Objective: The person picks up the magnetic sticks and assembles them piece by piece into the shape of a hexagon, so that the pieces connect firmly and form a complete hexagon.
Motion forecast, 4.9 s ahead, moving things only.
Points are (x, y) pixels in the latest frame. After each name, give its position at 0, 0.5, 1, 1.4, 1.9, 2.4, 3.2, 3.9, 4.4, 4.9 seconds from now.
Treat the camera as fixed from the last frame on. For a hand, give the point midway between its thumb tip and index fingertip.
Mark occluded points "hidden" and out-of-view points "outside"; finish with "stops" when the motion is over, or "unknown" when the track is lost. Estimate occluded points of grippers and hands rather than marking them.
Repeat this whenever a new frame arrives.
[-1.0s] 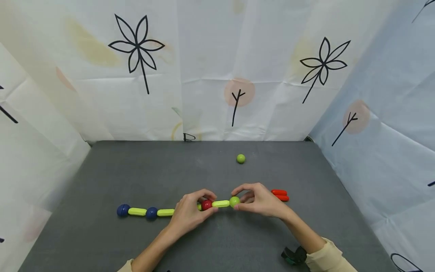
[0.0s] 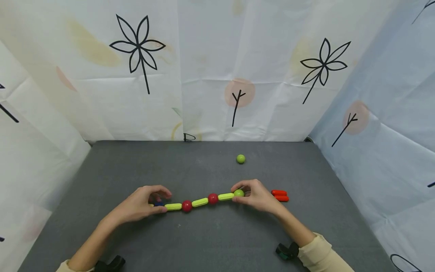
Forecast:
chain of yellow magnetic sticks with blue and red balls: (187, 206) (189, 205) (191, 204) (195, 201) (194, 202) (193, 199) stops
green magnetic ball: (239, 195) (240, 194) (241, 194) (242, 189) (240, 189) (239, 186) (236, 180) stops
left hand: (169, 205) (159, 210) (167, 217) (174, 214) (188, 202) (194, 200) (203, 185) (232, 182) stops
right hand: (231, 199) (232, 198) (233, 196) (235, 192) (233, 191) (231, 189) (234, 180) (235, 180) (260, 178) (278, 192)

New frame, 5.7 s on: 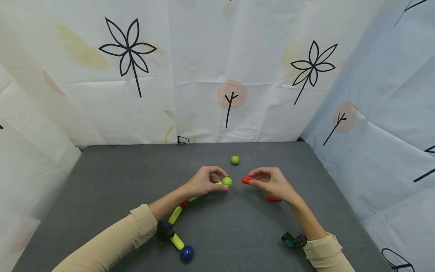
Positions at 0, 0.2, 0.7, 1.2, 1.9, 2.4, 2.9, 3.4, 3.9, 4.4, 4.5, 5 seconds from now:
chain of yellow magnetic sticks with blue and red balls: (184, 205) (184, 205) (184, 204) (182, 206) (182, 205) (182, 204) (182, 204) (182, 204) (181, 206) (171, 221) (189, 193) (177, 202)
green magnetic ball: (227, 182) (227, 182) (226, 182) (224, 183) (223, 182) (224, 182) (223, 181) (223, 181) (223, 183) (223, 189) (223, 190) (222, 193)
green magnetic ball: (235, 160) (235, 160) (235, 160) (235, 160) (235, 160) (235, 159) (246, 165) (248, 187) (243, 192) (242, 199) (241, 200) (238, 204)
red magnetic stick: (248, 181) (240, 182) (238, 182) (234, 184) (235, 185) (236, 185) (235, 184) (235, 184) (233, 188) (232, 195) (231, 197) (229, 198)
left hand: (226, 184) (227, 184) (227, 184) (230, 186) (230, 186) (230, 186) (229, 185) (228, 184) (228, 185) (232, 198) (233, 200) (236, 205)
right hand: (249, 181) (240, 182) (237, 183) (233, 184) (237, 155) (233, 159) (245, 166) (246, 187) (241, 194) (240, 199) (240, 200) (239, 205)

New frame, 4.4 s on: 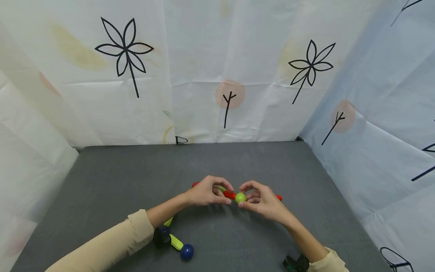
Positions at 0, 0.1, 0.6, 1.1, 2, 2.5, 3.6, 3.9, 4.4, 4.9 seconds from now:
chain of yellow magnetic sticks with blue and red balls: (169, 222) (187, 193) (175, 202) (175, 203) (174, 202) (174, 203) (166, 225) (172, 203) stops
green magnetic ball: (222, 189) (221, 190) (220, 193) (220, 194) (219, 195) (219, 194) (216, 192) (215, 191) (214, 188) (211, 185)
green magnetic ball: (241, 199) (240, 200) (236, 204) (236, 206) (234, 206) (235, 207) (231, 212) (229, 213) (228, 206) (222, 202)
red magnetic stick: (230, 195) (229, 197) (228, 199) (227, 200) (226, 200) (226, 200) (223, 201) (221, 200) (220, 196) (216, 193)
red magnetic stick: (279, 197) (279, 197) (279, 197) (274, 197) (266, 197) (246, 212) (238, 229) (234, 229) (230, 223) (220, 220)
left hand: (230, 198) (231, 200) (234, 206) (234, 208) (232, 208) (233, 208) (211, 213) (202, 230) (181, 234) (183, 240)
right hand: (239, 199) (238, 200) (238, 205) (252, 199) (265, 196) (246, 211) (228, 211) (224, 213) (224, 209) (218, 205)

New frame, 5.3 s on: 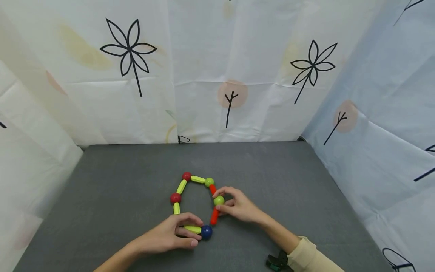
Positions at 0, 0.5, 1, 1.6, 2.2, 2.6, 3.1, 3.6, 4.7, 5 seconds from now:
chain of yellow magnetic sticks with blue and red balls: (176, 199) (177, 196) (177, 195) (179, 194) (182, 190) stops
green magnetic ball: (209, 182) (209, 181) (209, 180) (214, 174) (216, 174) (217, 173) (219, 172) stops
green magnetic ball: (219, 201) (219, 201) (219, 200) (229, 189) (230, 190) (230, 191) (234, 189) stops
red magnetic stick: (213, 190) (213, 190) (214, 191) (221, 183) (222, 183) (221, 179) (224, 178) stops
red magnetic stick: (215, 217) (215, 216) (215, 215) (225, 202) (224, 203) (225, 202) (228, 198) (228, 198) (228, 202) (229, 199)
left hand: (198, 231) (194, 215) (184, 186) (188, 185) (187, 183) (193, 175) (194, 174) (189, 183) (196, 174) (196, 175)
right hand: (214, 204) (214, 202) (212, 195) (221, 186) (219, 186) (216, 175) (218, 175) (224, 180) (221, 176) (221, 175)

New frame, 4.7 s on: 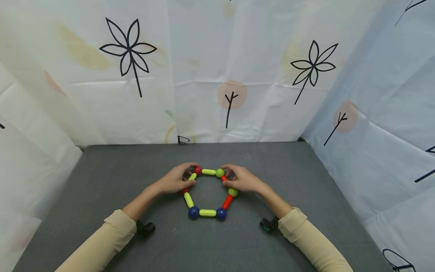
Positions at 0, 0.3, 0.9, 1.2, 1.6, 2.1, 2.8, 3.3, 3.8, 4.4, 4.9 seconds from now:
chain of yellow magnetic sticks with blue and red balls: (186, 190) (185, 191) (184, 189) (184, 188) (184, 191) (181, 193) (181, 193) (186, 187) (189, 181) (190, 180) (188, 183)
green magnetic ball: (220, 173) (220, 172) (220, 171) (220, 171) (218, 170) (217, 169) (216, 170) (221, 170) (223, 166) stops
green magnetic ball: (233, 192) (234, 190) (234, 188) (234, 187) (233, 185) (232, 184) (232, 185) (236, 185) stops
red magnetic stick: (225, 180) (226, 178) (227, 180) (227, 180) (225, 177) (224, 177) (224, 177) (228, 177) (229, 174) (228, 172) (227, 171)
red magnetic stick: (228, 202) (229, 199) (228, 200) (229, 198) (229, 196) (228, 196) (228, 196) (231, 196) (231, 193) stops
left hand: (196, 175) (196, 175) (192, 185) (189, 183) (194, 174) (200, 175) (201, 175) (187, 185) (189, 180) (193, 173) (199, 167)
right hand: (221, 177) (221, 175) (226, 183) (229, 182) (228, 182) (226, 182) (229, 184) (232, 183) (231, 180) (225, 170) (220, 168)

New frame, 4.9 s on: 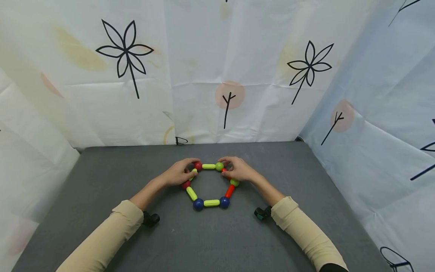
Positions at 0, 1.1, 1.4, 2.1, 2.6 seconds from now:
left hand: (197, 167) (188, 179) (191, 171) (198, 170) (191, 173)
right hand: (219, 168) (226, 175) (223, 171) (219, 168) (223, 168)

